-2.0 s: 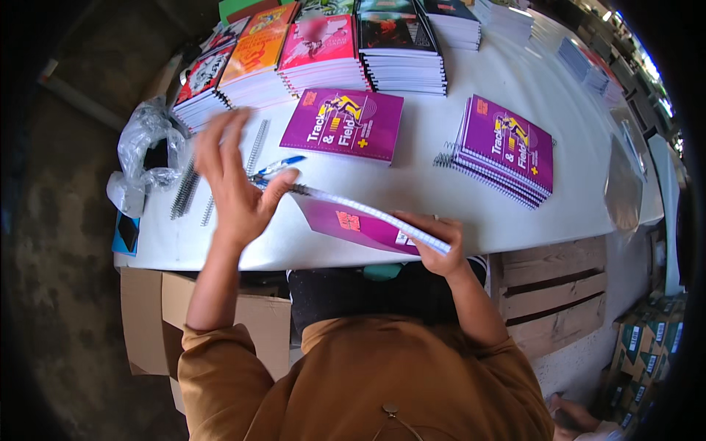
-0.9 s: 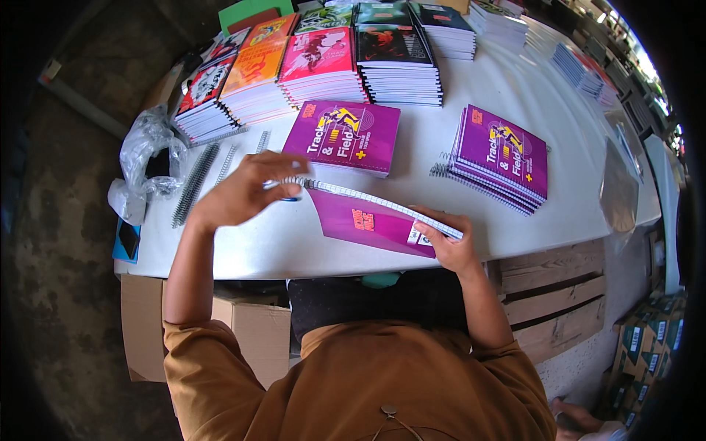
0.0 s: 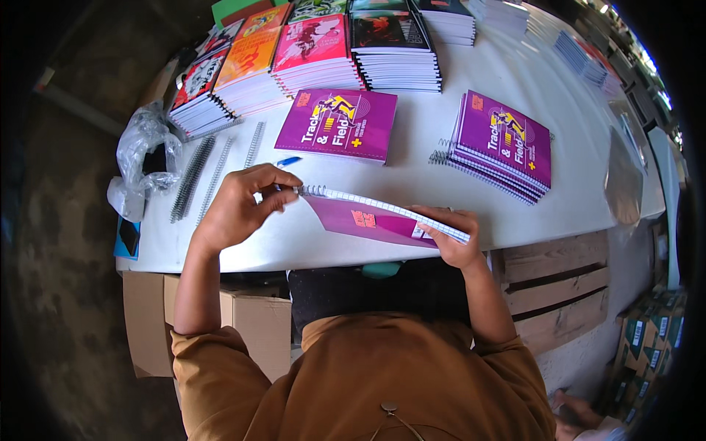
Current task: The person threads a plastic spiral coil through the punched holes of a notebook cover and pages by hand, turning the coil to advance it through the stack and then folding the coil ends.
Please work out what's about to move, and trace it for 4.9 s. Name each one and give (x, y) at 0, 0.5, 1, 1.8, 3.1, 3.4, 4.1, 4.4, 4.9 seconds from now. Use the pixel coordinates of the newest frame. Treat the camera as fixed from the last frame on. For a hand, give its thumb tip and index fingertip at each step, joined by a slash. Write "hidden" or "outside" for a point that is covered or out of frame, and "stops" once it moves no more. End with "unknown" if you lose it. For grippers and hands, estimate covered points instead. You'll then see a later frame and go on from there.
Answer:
purple Track & Field notebook: (383, 219) (380, 219) (377, 217) (362, 229) (357, 235) (352, 240) (351, 223) (348, 211) (360, 235)
spiral binding coil: (285, 190) (270, 188) (256, 190) (270, 195) (267, 189) (272, 200) (293, 187) (304, 182) (333, 208)
left hand: (291, 205)/(289, 190) (281, 189)/(276, 190) (276, 180)/(279, 184) (315, 226)/(240, 162) (301, 221)/(230, 156) (336, 241)/(262, 183) (370, 296)/(361, 246) (379, 278)/(363, 226) (403, 260)/(372, 208)
right hand: (423, 223)/(413, 208) (420, 220)/(414, 205) (419, 221)/(413, 204) (399, 243)/(391, 223) (401, 241)/(390, 224) (396, 244)/(381, 230) (392, 239)/(378, 221) (384, 240)/(375, 218) (371, 242)/(363, 215)

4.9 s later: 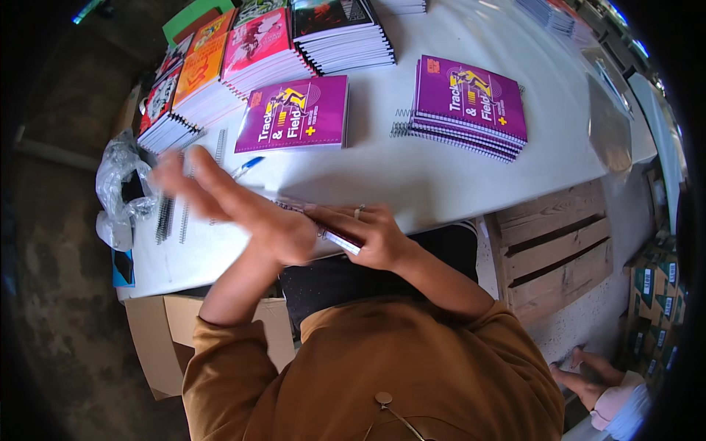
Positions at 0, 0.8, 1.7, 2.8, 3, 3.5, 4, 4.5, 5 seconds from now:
purple Track & Field notebook: (320, 226) (289, 212) (466, 96) (464, 94) stops
purple Track & Field notebook: (293, 114) (293, 114) (293, 114) (293, 114) (293, 114) (281, 114) (306, 152) (336, 184) (338, 188)
spiral binding coil: (281, 205) (241, 199) (475, 68) (473, 66) (470, 64) stops
spiral binding coil: (218, 154) (218, 154) (218, 154) (218, 154) (218, 154) (218, 154) (218, 154) (218, 154) (199, 161)
left hand: (371, 243)/(321, 197) (356, 211)/(356, 191) (429, 96)/(411, 92) (400, 81)/(401, 96) (404, 89)/(400, 95) (308, 146)/(302, 116) (297, 188)/(307, 168) (299, 205)/(293, 190) (202, 158)/(200, 158)
right hand: (335, 230)/(319, 205) (337, 212)/(333, 194) (515, 116)/(518, 115) (518, 122)/(516, 119) (517, 122)/(515, 119) (483, 148)/(505, 129) (357, 181)/(348, 131) (369, 185)/(370, 168) (368, 184)/(355, 166)

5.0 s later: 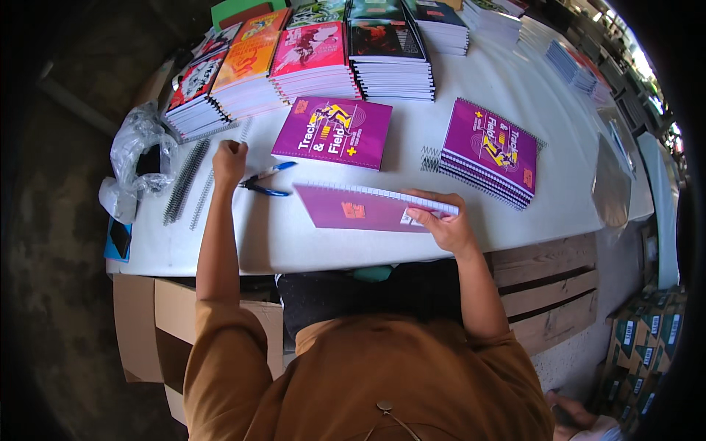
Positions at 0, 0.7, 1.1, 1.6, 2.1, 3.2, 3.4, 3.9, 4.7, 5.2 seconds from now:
purple Track & Field notebook: (373, 208) (377, 204) (377, 208) (367, 221) (354, 229) (350, 244) (347, 227) (349, 203) (364, 223) (498, 143)
spiral binding coil: (238, 149) (282, 191) (273, 182) (298, 190) (276, 187) (272, 204) (292, 193) (338, 188) (321, 196) (491, 169)
left hand: (240, 146)/(237, 146) (296, 161)/(298, 190) (298, 169)/(297, 177) (306, 196)/(303, 157) (336, 265)/(302, 207) (383, 260)/(354, 215) (383, 273)/(379, 243) (397, 292)/(391, 238) (435, 236)/(442, 217) (462, 166)/(465, 139)
right hand: (408, 210)/(401, 192) (415, 210)/(411, 192) (416, 216)/(410, 200) (411, 229)/(398, 211) (391, 246)/(387, 225) (380, 254)/(376, 230) (385, 250)/(378, 225) (383, 240)/(382, 211) (406, 230)/(407, 211) (522, 202)/(532, 175)

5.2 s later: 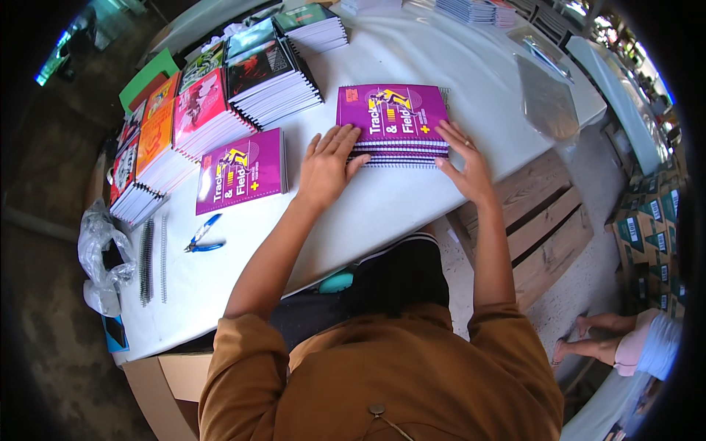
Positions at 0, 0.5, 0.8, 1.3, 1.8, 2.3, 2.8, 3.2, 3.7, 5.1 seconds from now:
purple Track & Field notebook: (239, 170) (279, 239) (296, 231) (296, 231) (298, 232) (297, 235) (294, 239) (291, 249) (284, 268) (265, 261)
spiral binding coil: (163, 258) (163, 258) (163, 258) (192, 255) (210, 283) (202, 267) (189, 265) (200, 253) (188, 272) (212, 261)
left hand: (361, 153)/(352, 126) (265, 267)/(274, 250) (177, 246)/(163, 229) (187, 238)/(200, 238) (237, 264)/(230, 251) (201, 244)/(218, 267) (202, 249)/(201, 249) (239, 254)/(188, 218) (281, 312)/(227, 284) (259, 307)/(291, 257)
right hand: (443, 159)/(442, 128) (325, 258)/(294, 236) (328, 234)/(321, 221) (329, 227)/(319, 212) (326, 231)/(317, 218) (323, 232)/(307, 220) (326, 238)/(309, 227) (326, 245)/(300, 235) (312, 271)/(296, 255) (303, 275)/(281, 257)

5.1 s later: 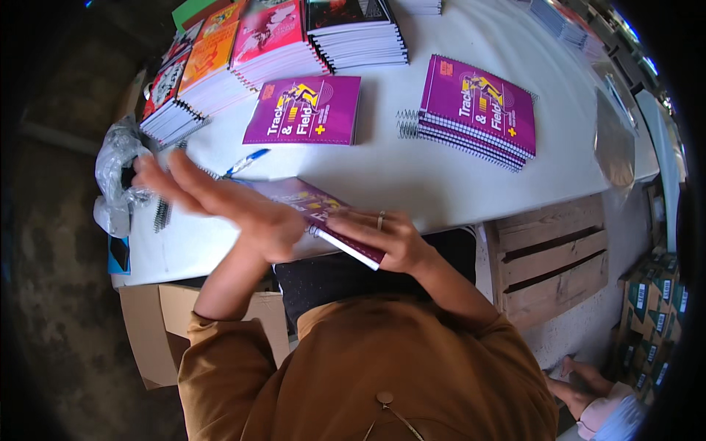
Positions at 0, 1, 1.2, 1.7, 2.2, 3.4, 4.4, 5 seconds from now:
purple Track & Field notebook: (311, 212) (323, 205) (326, 205) (498, 29) (478, 104) (483, 101) (480, 105) (474, 101)
purple Track & Field notebook: (303, 110) (303, 110) (303, 110) (303, 110) (303, 110) (303, 110) (303, 110) (302, 146)
spiral binding coil: (254, 198) (291, 184) (279, 190) (489, 29) (496, 76) (496, 75) (492, 77) (483, 71)
left hand: (296, 260)/(343, 215) (390, 218)/(402, 199) (392, 217)/(393, 197) (483, 83)/(477, 68) (424, 93)/(411, 103) (427, 91)/(417, 102) (418, 101)/(423, 93) (300, 186)/(314, 166)
right hand: (353, 237)/(340, 213) (365, 221)/(362, 204) (363, 217)/(360, 188) (551, 137)/(547, 123) (525, 130)/(529, 128) (526, 127)/(528, 126) (526, 141)/(531, 128) (404, 185)/(413, 136)

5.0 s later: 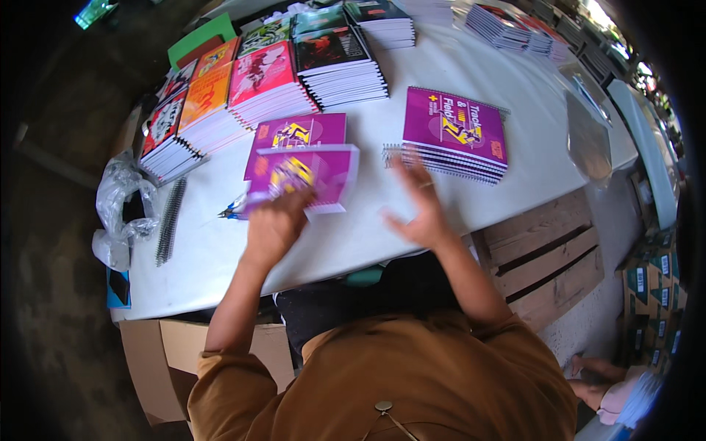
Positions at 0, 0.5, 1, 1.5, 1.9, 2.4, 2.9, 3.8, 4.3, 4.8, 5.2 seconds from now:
purple Track & Field notebook: (300, 179) (348, 213) (356, 209) (357, 213) (355, 214) (353, 220) (347, 228) (330, 254) (342, 255) (347, 236) (333, 240)
spiral binding coil: hidden hidden (197, 193) (254, 222) (255, 209) (257, 203) (271, 207) (235, 235) (262, 231) (231, 221) (267, 215)
bunch of black spiral coils: (170, 220) (175, 223) (209, 204) stops
left hand: (301, 215)/(314, 196) (185, 202)/(175, 205) (208, 186)/(211, 173) (278, 211)/(276, 209) (265, 196)/(266, 211) (278, 206)/(274, 185) (273, 214)/(269, 197) (308, 265)/(265, 228) (349, 274)/(303, 250) (332, 217)/(300, 197) (340, 282)/(301, 240)
right hand: (397, 208)/(403, 162) (394, 208)/(392, 197) (398, 207)/(393, 186) (396, 213)/(390, 195) (396, 214)/(389, 197) (392, 222)/(382, 207) (390, 231)/(373, 213) (360, 262)/(350, 240) (363, 260)/(353, 239) (368, 234)/(355, 218) (372, 245)/(354, 224)

